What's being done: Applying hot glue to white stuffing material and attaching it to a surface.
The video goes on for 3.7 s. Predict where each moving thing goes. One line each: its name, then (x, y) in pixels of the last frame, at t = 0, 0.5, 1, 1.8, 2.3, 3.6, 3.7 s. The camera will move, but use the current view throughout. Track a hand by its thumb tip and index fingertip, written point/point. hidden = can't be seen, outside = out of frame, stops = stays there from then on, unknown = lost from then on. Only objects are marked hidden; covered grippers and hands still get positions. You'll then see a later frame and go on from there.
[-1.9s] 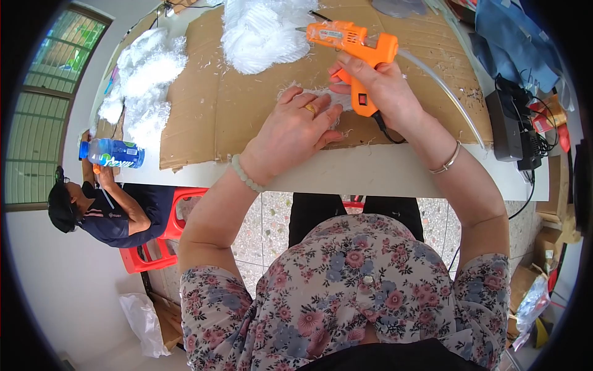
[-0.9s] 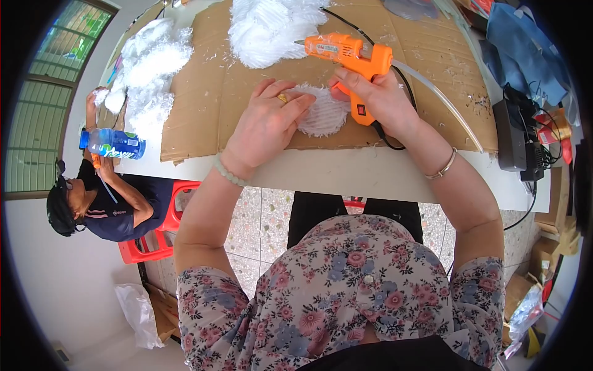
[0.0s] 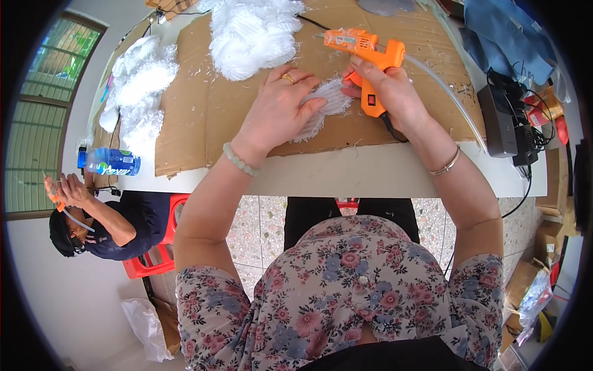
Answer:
orange hot glue gun: (371, 54) (362, 47) (360, 38) (345, 55) (335, 74) (327, 89) (327, 90)
small white furry fabric piece: (326, 102) (334, 100) (333, 96) (296, 111) stops
left hand: (317, 102)/(316, 85) (327, 121)/(325, 99) (332, 123)/(325, 102) (313, 146)/(307, 130) (219, 145)/(223, 144) (271, 111)/(271, 102) (271, 111)/(271, 102)
right hand: (356, 58)/(349, 63) (344, 54)/(336, 56) (346, 46)/(339, 46) (333, 69)/(330, 68) (330, 94)/(328, 84) (329, 111)/(334, 100) (329, 111)/(335, 100)

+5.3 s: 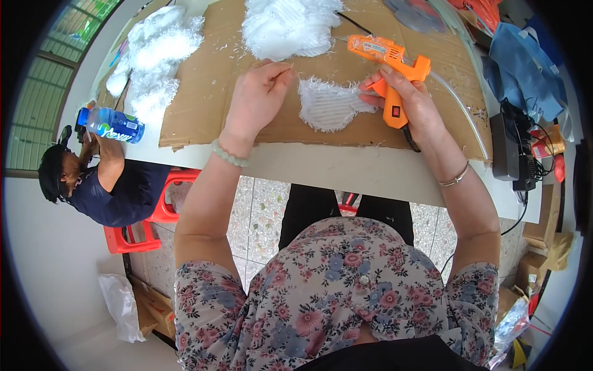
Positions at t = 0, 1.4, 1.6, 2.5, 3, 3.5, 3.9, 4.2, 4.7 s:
orange hot glue gun: (395, 61) (371, 67) (372, 67) (372, 68) (371, 66) (374, 66) (402, 69) (405, 105) (377, 72)
left hand: (294, 80)/(294, 77) (308, 139)/(317, 130) (311, 151)/(322, 143) (305, 83)/(305, 81) (285, 76)/(284, 70) (291, 107)/(290, 102) (308, 125)/(314, 120) (315, 132)/(322, 124) (334, 137)/(338, 129)
right hand: (387, 66)/(373, 72) (360, 69)/(350, 72) (360, 70)/(350, 72) (358, 71)/(348, 73) (358, 69)/(349, 74) (361, 70)/(351, 75) (394, 80)/(382, 71) (399, 129)/(399, 115) (367, 86)/(360, 85)

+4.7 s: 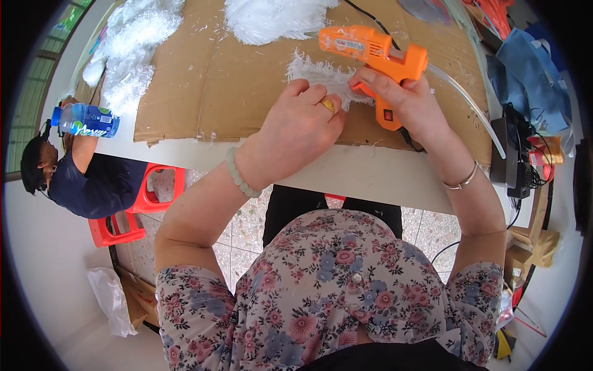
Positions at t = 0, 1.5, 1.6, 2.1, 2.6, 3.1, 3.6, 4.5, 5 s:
orange hot glue gun: (380, 58) (410, 65) (418, 86) (403, 99) (397, 106) (393, 109) (374, 107) (392, 71) (378, 42)
small white furry fabric piece: (324, 78) (324, 78) (324, 78) (324, 84) (323, 86) (325, 87) (330, 82) (341, 86) (341, 86)
left hand: (326, 126)/(331, 117) (314, 124)/(311, 115) (313, 122)/(310, 115) (310, 108)/(313, 104) (307, 103)/(312, 99) (308, 101)/(315, 96) (301, 97)/(317, 90) (301, 125)/(305, 112) (328, 107)/(326, 103)
right hand: (368, 73)/(359, 70) (401, 84)/(391, 81) (410, 105)/(404, 97) (397, 123)/(400, 111) (394, 131)/(403, 119) (392, 138)/(395, 118) (375, 133)/(380, 119) (383, 89)/(376, 82) (365, 44)/(352, 45)

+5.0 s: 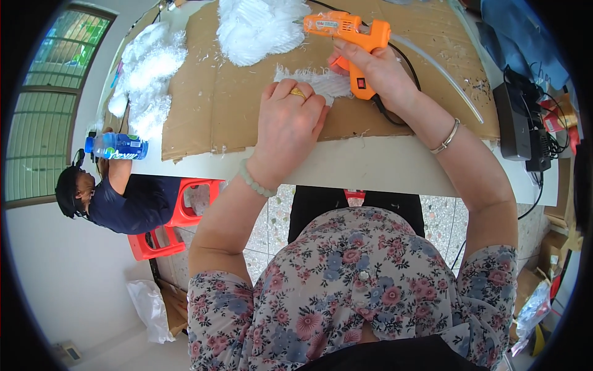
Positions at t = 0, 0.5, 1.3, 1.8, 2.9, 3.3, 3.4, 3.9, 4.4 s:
orange hot glue gun: (355, 37) (347, 40) stops
left hand: (322, 110)/(318, 107) (295, 92)/(289, 89) (287, 113)/(286, 107) (279, 85)/(273, 83) (272, 94)/(272, 89) (256, 83)/(253, 74) (262, 83)/(259, 74) (266, 71)/(261, 62) (287, 92)/(293, 83)
right hand: (340, 42)/(332, 46) (328, 49)/(323, 47) (330, 48)/(324, 47) (329, 49)/(324, 47) (328, 48)/(322, 47) (328, 51)/(323, 50) (327, 50)/(322, 49) (327, 49)/(322, 50) (331, 47)/(327, 49)

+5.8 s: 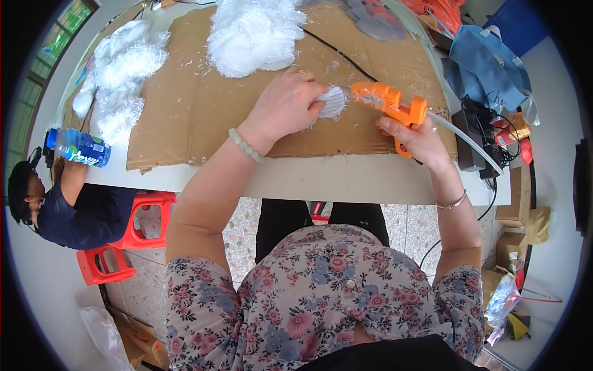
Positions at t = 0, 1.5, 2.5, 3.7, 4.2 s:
orange hot glue gun: (393, 105) (392, 103) (394, 114) (376, 118) (408, 107)
left hand: (316, 100)/(322, 94) (324, 98)/(327, 96) (322, 98)/(325, 97) (309, 97)/(325, 95) (309, 90)/(323, 86)
right hand: (384, 121)/(384, 113) (384, 119)/(387, 111) (391, 133)/(395, 129) (373, 136)/(381, 133) (397, 122)/(397, 122)

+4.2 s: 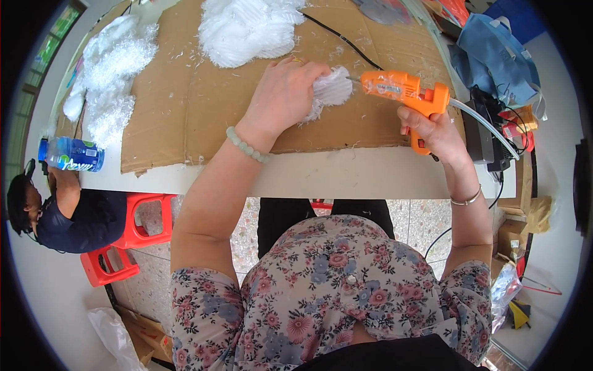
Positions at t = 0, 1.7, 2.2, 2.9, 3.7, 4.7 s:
orange hot glue gun: (410, 96) (361, 39) (321, 44) (317, 44) (361, 22) (345, 50)
small white furry fabric piece: (331, 90) (322, 85) (322, 94) (319, 97) (320, 91) (317, 93)
left hand: (304, 78)/(319, 73) (310, 98)/(312, 97) (313, 113)/(315, 112) (307, 112)/(312, 106) (301, 99)/(308, 96) (302, 99)/(310, 97)
right hand: (399, 112)/(399, 111) (350, 40)/(337, 37) (308, 52)/(299, 53) (303, 60)/(295, 59) (347, 30)/(336, 32) (338, 59)/(323, 60)

